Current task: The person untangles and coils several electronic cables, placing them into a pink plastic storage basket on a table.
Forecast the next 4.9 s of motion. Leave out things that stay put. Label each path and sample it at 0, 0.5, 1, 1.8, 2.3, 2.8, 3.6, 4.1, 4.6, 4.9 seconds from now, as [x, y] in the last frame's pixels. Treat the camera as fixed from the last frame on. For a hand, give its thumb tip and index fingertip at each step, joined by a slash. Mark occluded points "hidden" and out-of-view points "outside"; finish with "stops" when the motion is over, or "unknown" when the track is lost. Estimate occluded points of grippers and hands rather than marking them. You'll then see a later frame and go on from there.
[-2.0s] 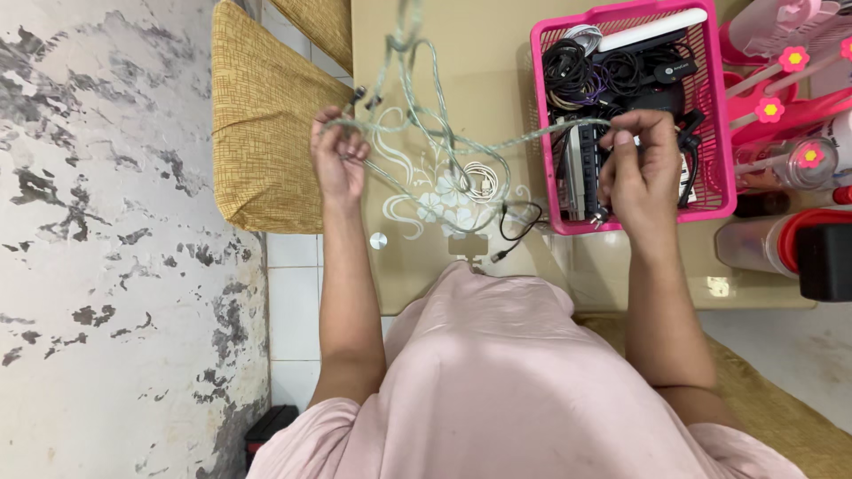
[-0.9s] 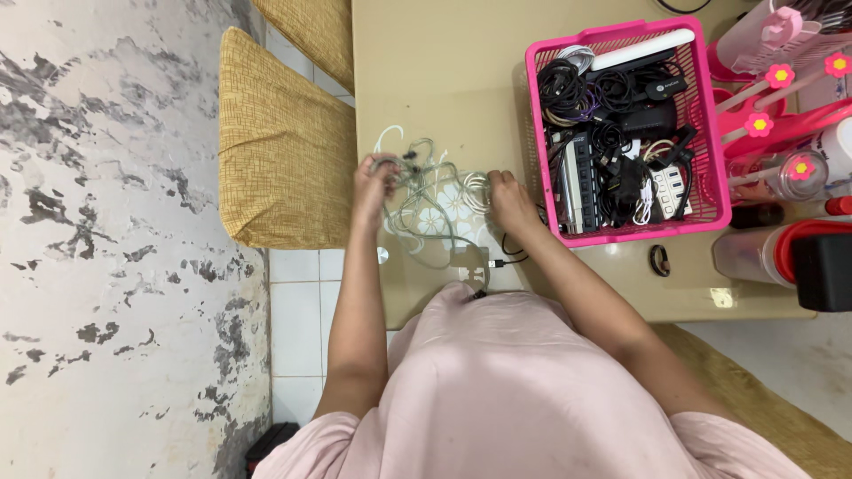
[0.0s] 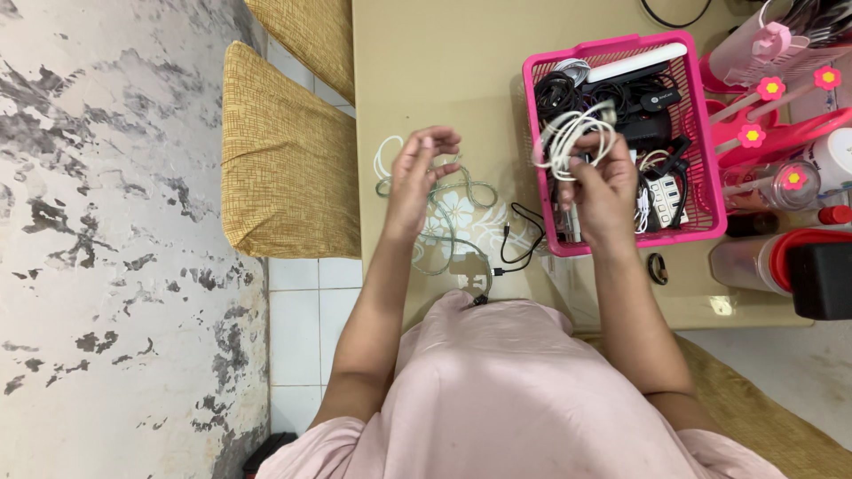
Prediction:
white cable: [574, 138] [556, 141] [499, 186] [453, 191] [500, 205] [462, 199] [535, 186] [531, 167] [459, 175] [464, 195]
left hand: [430, 138]/[451, 136] [408, 136]/[424, 146] [402, 141]/[441, 125] [384, 144]/[424, 165] [489, 201]/[472, 237] [443, 168]/[454, 199] [478, 178]/[463, 220] [493, 185]/[482, 220] [405, 142]/[406, 192] [388, 120]/[410, 160]
right hand: [572, 159]/[583, 144] [620, 135]/[625, 126] [539, 187]/[543, 147] [473, 220]/[465, 197] [501, 204]/[510, 196] [496, 224]/[481, 209] [544, 183]/[551, 175] [552, 178]/[558, 174] [514, 199]/[517, 196] [488, 234]/[493, 223]

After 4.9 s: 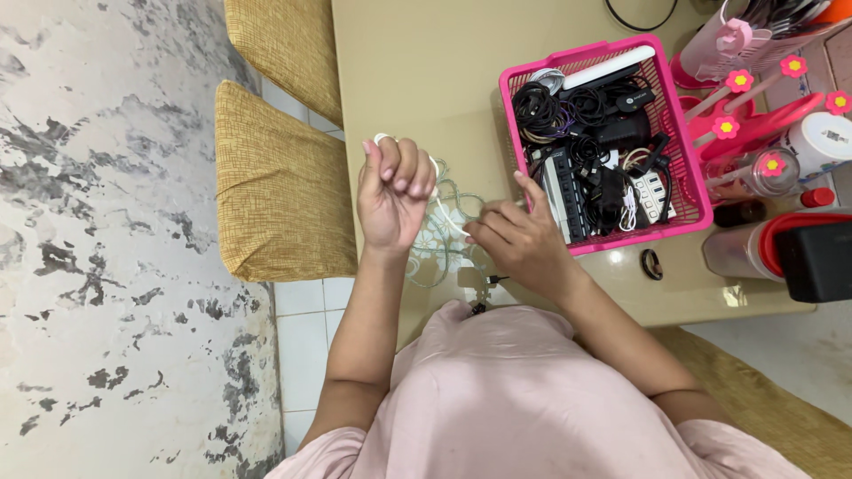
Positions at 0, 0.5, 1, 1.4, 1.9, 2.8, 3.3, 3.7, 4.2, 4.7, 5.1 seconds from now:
white cable: [441, 204] [450, 158] [524, 191] [505, 209] [509, 188] [500, 191] [493, 197] [498, 187] [501, 196] [448, 165] [496, 198]
left hand: [361, 139]/[385, 175] [373, 139]/[383, 185] [482, 212]/[468, 247] [482, 202]/[465, 239] [486, 188]/[496, 204] [469, 187]/[483, 217] [465, 187]/[484, 211] [481, 211]/[505, 195] [464, 191]/[478, 212] [449, 169]/[458, 177] [474, 200]/[483, 220]
right hand: [470, 239]/[473, 228] [557, 181]/[545, 173] [593, 138]/[592, 116] [504, 214]/[492, 209] [516, 185]/[513, 175] [542, 144]/[543, 138] [503, 183]/[495, 164] [517, 156]/[511, 146] [521, 157]/[518, 148] [500, 212]/[491, 202] [516, 176]/[499, 156]

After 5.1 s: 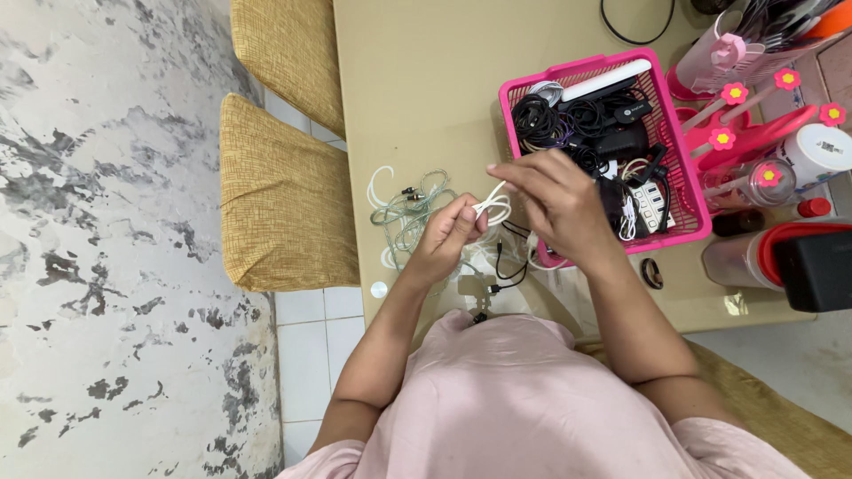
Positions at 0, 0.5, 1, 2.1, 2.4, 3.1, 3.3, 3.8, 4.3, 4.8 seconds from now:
white cable: [494, 206] [487, 207] [498, 216] [455, 181] [490, 214] [439, 165] [433, 164] [488, 211] [494, 201] [513, 188]
left hand: [471, 208]/[482, 228] [449, 188]/[467, 215] [462, 193]/[482, 222] [462, 194]/[461, 202] [470, 218]/[472, 245] [402, 175]/[426, 193] [405, 180]/[428, 191] [479, 219]/[469, 239] [462, 198]/[476, 220] [493, 199]/[506, 213]
right hand: [513, 185]/[495, 165] [513, 223]/[499, 171] [529, 225]/[510, 189] [504, 250]/[489, 244] [532, 183]/[530, 180] [492, 219]/[500, 186] [486, 231]/[479, 201] [515, 199]/[521, 191] [493, 234]/[482, 180] [520, 190]/[528, 170]

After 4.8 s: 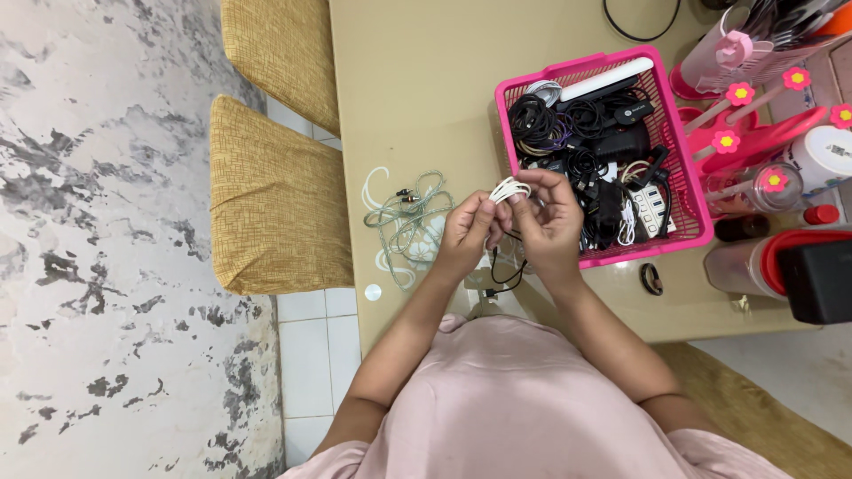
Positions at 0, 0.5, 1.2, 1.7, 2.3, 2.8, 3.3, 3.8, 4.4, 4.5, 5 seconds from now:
white cable: [509, 192] [497, 194] [485, 180] [503, 181] [571, 181] [647, 192] [620, 124] [532, 98] [520, 111] [521, 113] [516, 134]
left hand: [489, 202]/[501, 217] [488, 200]/[488, 200] [457, 168]/[474, 180] [479, 169]/[491, 187] [547, 189]/[538, 179] [632, 190]/[614, 175] [568, 155]/[568, 146] [518, 156]/[518, 139] [484, 149]/[482, 120] [454, 156]/[455, 131] [410, 216]/[397, 197]
right hand: [515, 194]/[523, 174] [501, 192]/[523, 178] [507, 203]/[493, 193] [521, 205]/[521, 198] [567, 185]/[564, 168] [639, 209]/[644, 203] [620, 139]/[621, 134] [528, 101]/[539, 101] [518, 129]/[517, 96] [517, 135]/[516, 97] [497, 263]/[484, 253]

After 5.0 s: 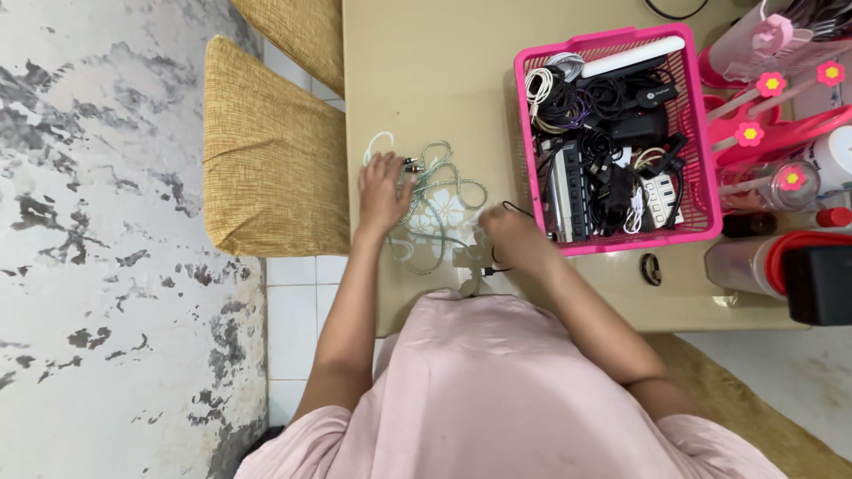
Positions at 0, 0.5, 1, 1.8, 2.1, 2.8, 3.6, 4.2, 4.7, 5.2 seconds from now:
short black USB cable: [501, 247] [488, 259] [477, 212] [497, 216] [463, 187] [490, 204] [475, 192] [493, 225] [497, 218] [493, 195]
left hand: [413, 179]/[402, 159] [492, 236]/[498, 231] [476, 206]/[493, 202] [483, 223]/[498, 237] [474, 196]/[485, 190] [477, 206]/[494, 217] [451, 201]/[489, 163] [480, 220]/[492, 239] [478, 206]/[489, 232] [476, 196]/[498, 203]
right hand: [497, 234]/[485, 223] [505, 247]/[505, 238] [508, 231]/[500, 209] [525, 207]/[521, 186] [495, 228]/[486, 203] [516, 205]/[501, 178] [493, 222]/[498, 210] [499, 234]/[509, 222] [510, 210]/[503, 196] [509, 217]/[497, 195]

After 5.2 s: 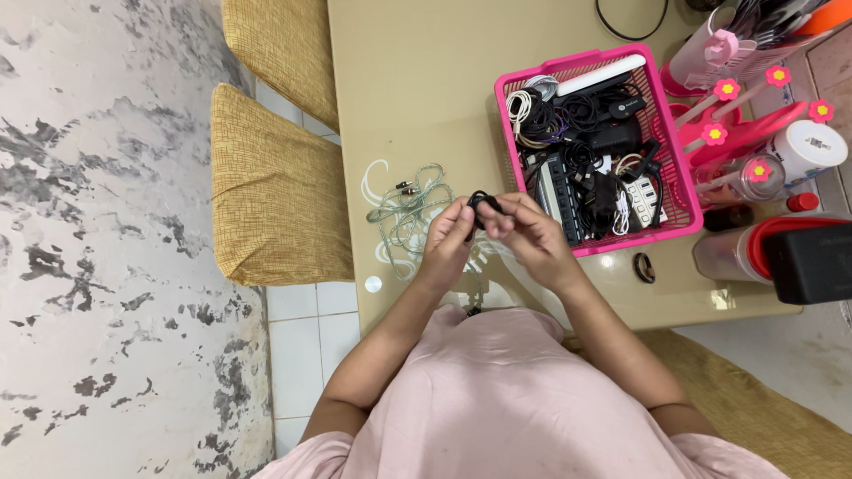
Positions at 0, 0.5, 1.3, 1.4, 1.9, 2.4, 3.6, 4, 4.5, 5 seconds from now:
short black USB cable: [483, 206] [495, 207] [500, 212] [498, 207] [493, 200] [488, 199] [515, 209] [496, 189] [507, 190] [509, 198]
left hand: [468, 209]/[490, 215] [480, 209]/[494, 209] [490, 207]/[489, 197] [489, 206]/[486, 197] [486, 198]/[481, 191] [477, 192]/[478, 188] [505, 214]/[501, 201] [491, 193]/[484, 183] [503, 195]/[491, 191] [506, 202]/[493, 201]
right hand: [501, 227]/[488, 207] [510, 211]/[500, 209] [519, 198]/[519, 189] [515, 199]/[514, 191] [503, 224]/[510, 181] [522, 229]/[513, 227] [519, 205]/[516, 182] [552, 200]/[583, 170] [535, 205]/[534, 195] [519, 209]/[526, 202]

